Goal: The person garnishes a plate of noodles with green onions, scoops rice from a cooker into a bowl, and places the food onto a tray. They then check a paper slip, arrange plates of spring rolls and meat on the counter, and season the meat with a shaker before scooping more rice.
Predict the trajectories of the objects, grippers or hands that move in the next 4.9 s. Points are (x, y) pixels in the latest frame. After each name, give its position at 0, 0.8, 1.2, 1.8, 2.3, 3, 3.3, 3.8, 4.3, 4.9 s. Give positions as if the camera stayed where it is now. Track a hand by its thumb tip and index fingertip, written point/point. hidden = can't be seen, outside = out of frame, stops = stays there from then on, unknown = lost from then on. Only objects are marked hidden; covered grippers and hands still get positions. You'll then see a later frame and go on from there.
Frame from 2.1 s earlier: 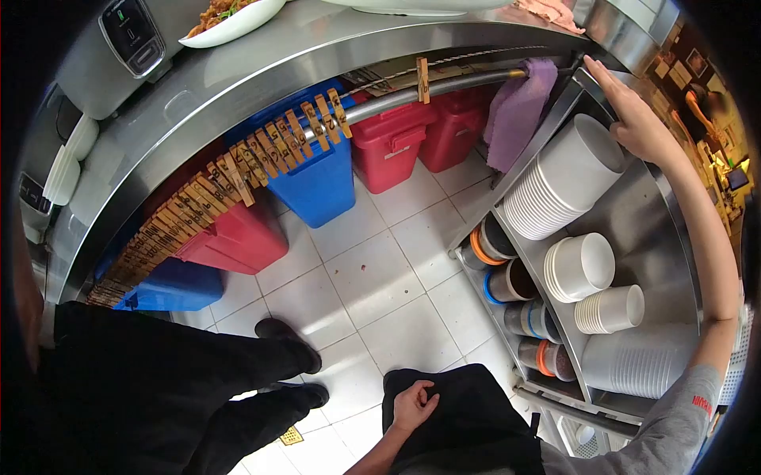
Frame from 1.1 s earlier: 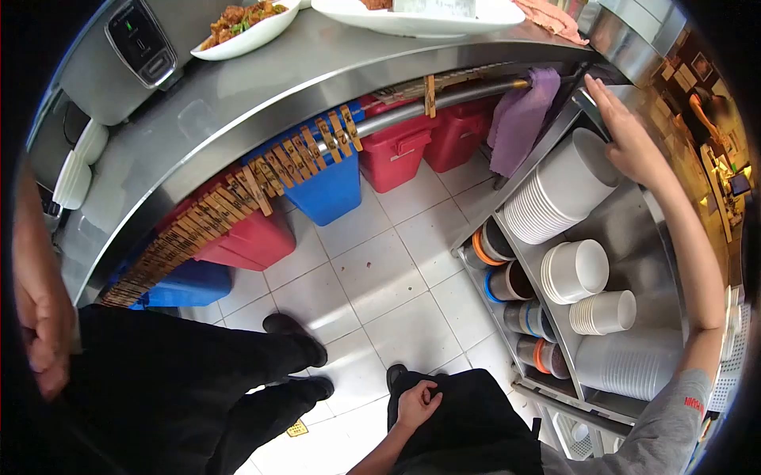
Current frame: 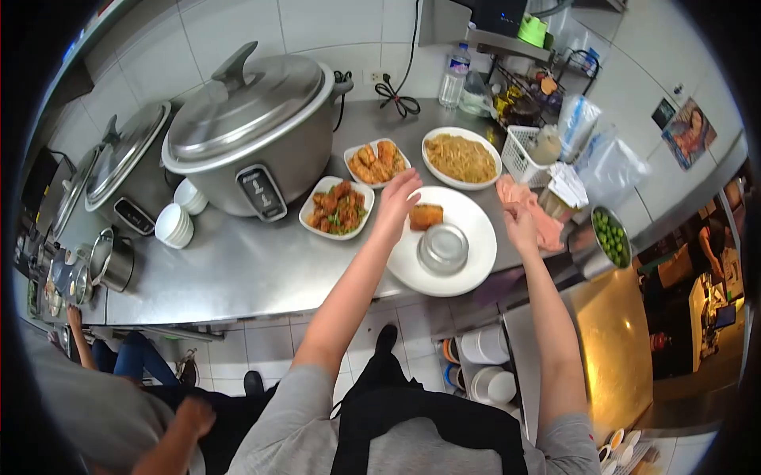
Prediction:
white plate of noodles: (461, 158) (470, 145) (474, 149) (574, 339) outside outside outside stops
left hand: (412, 179)/(414, 171) (453, 128)/(447, 122) (420, 157)/(415, 159) (520, 295)/(538, 291) outside outside outside outside outside outside
right hand: (505, 214)/(507, 207) (487, 184)/(482, 186) (491, 176)/(489, 173) (572, 378)/(573, 362) outside outside outside outside outside outside

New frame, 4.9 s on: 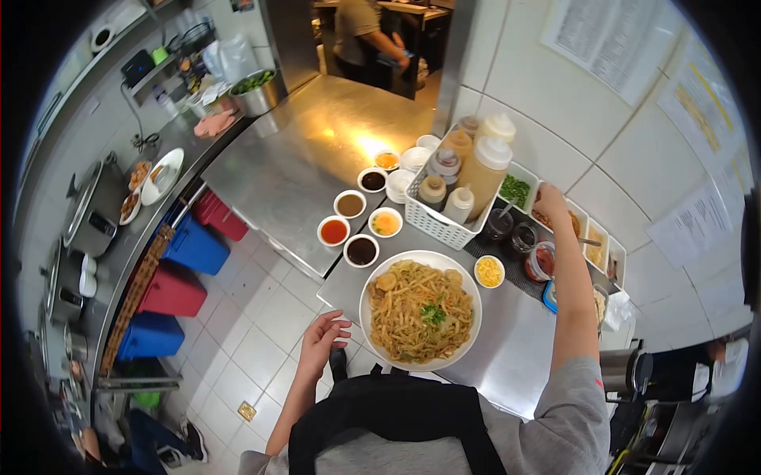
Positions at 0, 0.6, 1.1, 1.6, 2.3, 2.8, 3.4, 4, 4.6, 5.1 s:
white plate of noodles: (420, 311) (419, 311) (377, 323) (195, 289) (142, 230) (160, 188) (177, 170) stops
white plate with pork and metal tin: (162, 176) (162, 176) (162, 176) (162, 176) (168, 174) (172, 136) stops
pink cloth: (218, 122) (218, 122) (218, 122) (218, 122) (218, 122) (218, 122) (196, 144) (189, 173) (185, 167) (188, 117)
pinch of chopped green onions: (433, 315) (433, 315) (297, 303) (187, 282) (134, 217) (153, 174) (167, 156) (155, 162) (146, 154) hidden
left hand: (337, 325)/(342, 312) (366, 336)/(366, 312) (332, 350)/(332, 318) (179, 328)/(178, 309) (138, 260)/(137, 259) (149, 210)/(149, 209) (156, 188)/(163, 190) (167, 188)/(177, 191) (182, 164)/(192, 162) (162, 186)/(172, 182)
right hand: (538, 198)/(541, 193) (532, 210)/(526, 199) (374, 334)/(362, 326) (178, 264)/(171, 248) (173, 184)/(170, 190) (179, 139)/(185, 140) (190, 141)/(191, 136) (183, 166)/(189, 158) (170, 172)/(174, 159) (183, 122)/(186, 112)

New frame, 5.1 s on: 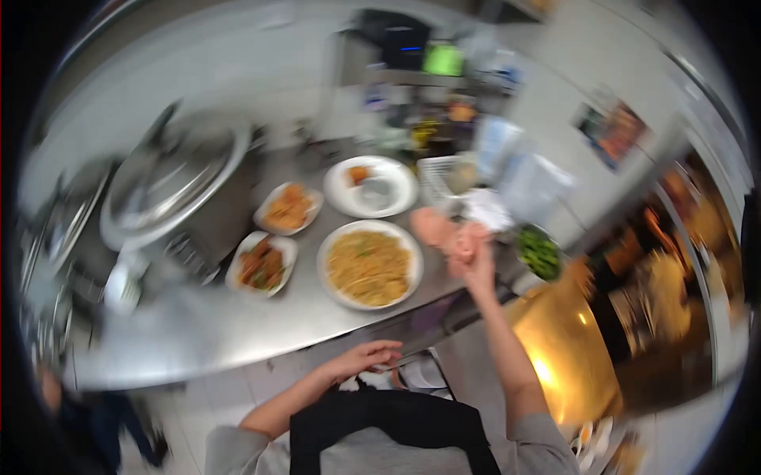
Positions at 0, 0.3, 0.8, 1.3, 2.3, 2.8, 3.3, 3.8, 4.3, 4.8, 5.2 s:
pink cloth: (465, 245) (444, 239) stops
steel rice cooker lid with black handle: (174, 175) (174, 175) (174, 175) (166, 177) (75, 193) stops
small white bowl: (121, 289) (121, 289) (121, 289) (113, 283) (123, 410) (117, 393) (126, 406) (96, 359) (124, 295) (133, 294) (141, 283)
white plastic rice paddle: hidden hidden hidden (69, 317) (69, 317) (69, 317) (63, 319) (53, 278) (132, 159) (158, 159) (157, 163)
left hand: (390, 357)/(400, 344) (264, 364)/(264, 344) (111, 290)/(102, 284) (100, 283)/(99, 274) (113, 417)/(119, 407) (105, 402)/(112, 390) (114, 416)/(121, 407) (82, 369)/(88, 347) (99, 311)/(118, 284) (104, 304)/(127, 282) (109, 294)/(135, 272)
right hand: (460, 254)/(471, 237) (440, 257)/(436, 246) (171, 181)/(177, 157) (153, 142)/(162, 114) (68, 168)/(74, 146) (32, 275)/(30, 272) (61, 303)/(61, 302) (64, 290)/(65, 288) (149, 153)/(143, 151) (169, 151)/(169, 153) (161, 158)/(161, 158)

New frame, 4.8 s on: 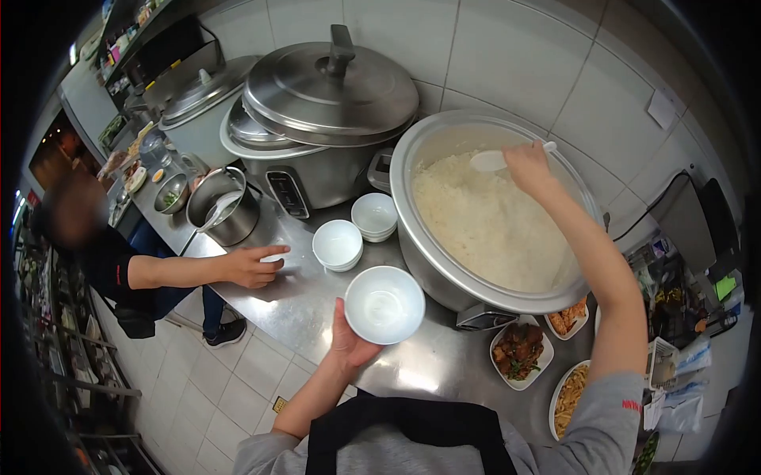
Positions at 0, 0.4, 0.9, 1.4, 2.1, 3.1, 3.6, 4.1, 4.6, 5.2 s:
small white bowl: (384, 305) (403, 299) (402, 293) (403, 294) (410, 292) (429, 300) (383, 295) (386, 199) (492, 176) (429, 157)
white plastic rice paddle: (497, 159) (478, 152) (481, 226) (511, 156) (514, 258) (539, 242) (514, 211) (501, 259) (533, 156) (501, 198)
left hand: (333, 298)/(383, 284) (352, 293)/(400, 278) (355, 292)/(400, 274) (355, 291)/(400, 275) (361, 292)/(403, 276) (383, 303)/(423, 285) (339, 304)/(374, 280) (329, 205)/(371, 179) (462, 145)/(481, 158) (380, 133)/(424, 140)
right hand: (516, 164)/(513, 163) (486, 150)/(485, 150) (490, 226)/(491, 226) (520, 154)/(517, 151) (524, 259)/(526, 254) (536, 258)/(530, 253) (533, 212)/(523, 204) (511, 269)/(507, 270) (552, 178)/(539, 155) (517, 204)/(506, 187)

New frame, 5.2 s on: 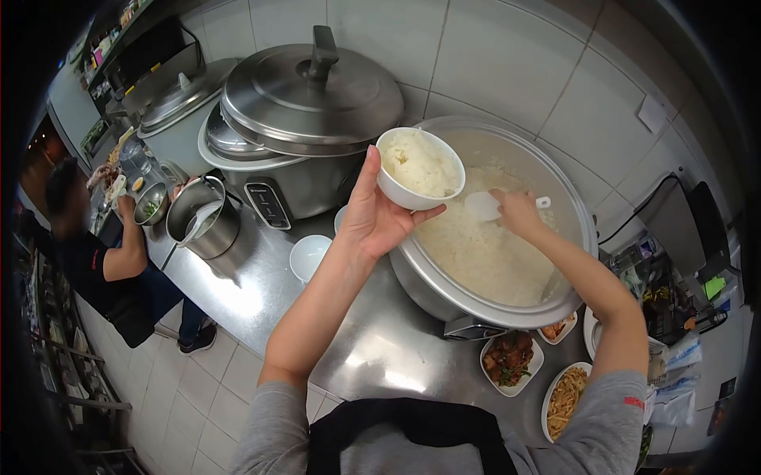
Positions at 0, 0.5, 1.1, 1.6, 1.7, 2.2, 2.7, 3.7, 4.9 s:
small white bowl: (419, 170) (416, 174) (436, 177) (409, 155) (405, 151) (408, 151) (389, 152) (406, 178) (419, 178)
white plastic rice paddle: (489, 205) (466, 256) (508, 152) (468, 179) (453, 190) (444, 237) (459, 209) (512, 192) (489, 260)
left hand: (367, 146)/(413, 151) (363, 152)/(412, 156) (393, 147)/(434, 151) (357, 137)/(404, 134) (351, 140)/(401, 130) (354, 141)/(400, 130) (335, 130)/(386, 127) (352, 152)/(400, 153) (366, 152)/(412, 153)
right hand: (505, 212)/(495, 194) (481, 264)/(470, 244) (534, 181)/(520, 147) (486, 188)/(480, 172) (472, 193)/(465, 178) (459, 246)/(453, 227) (471, 220)/(463, 208) (529, 196)/(520, 189) (504, 269)/(499, 253)

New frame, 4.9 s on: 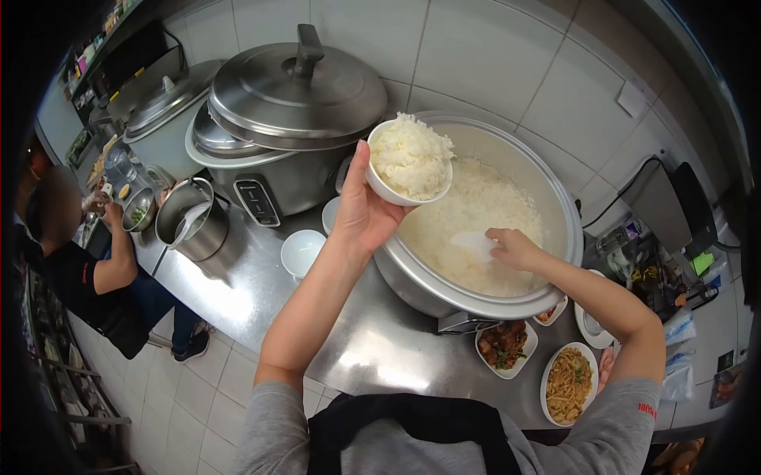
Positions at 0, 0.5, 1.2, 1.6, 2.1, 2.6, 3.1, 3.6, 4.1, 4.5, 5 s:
small white bowl: (408, 164) (409, 159) (439, 158) (428, 163) (429, 168) (424, 151) (449, 164) (437, 160) (440, 162) (425, 155) (272, 277)
white plastic rice paddle: (478, 245) (473, 265) (497, 121) (497, 139) (506, 151) (518, 193) (499, 122) (482, 134) (471, 155) (467, 157) (290, 269)
left hand: (358, 140)/(400, 142) (365, 134)/(406, 137) (408, 122)/(441, 127) (390, 127)/(427, 132) (397, 131)/(428, 133) (391, 117)/(424, 121) (418, 125)/(450, 134) (402, 123)/(436, 131) (400, 126)/(443, 139) (382, 143)/(411, 127) (222, 285)/(258, 247)
right hand: (493, 252)/(487, 237) (490, 272)/(473, 264) (521, 181)/(509, 125) (526, 198)/(518, 135) (540, 191)/(529, 133) (566, 217)/(532, 187) (530, 171)/(520, 133) (515, 180)/(501, 147) (518, 193)/(499, 161) (471, 225)/(480, 175) (350, 309)/(321, 256)

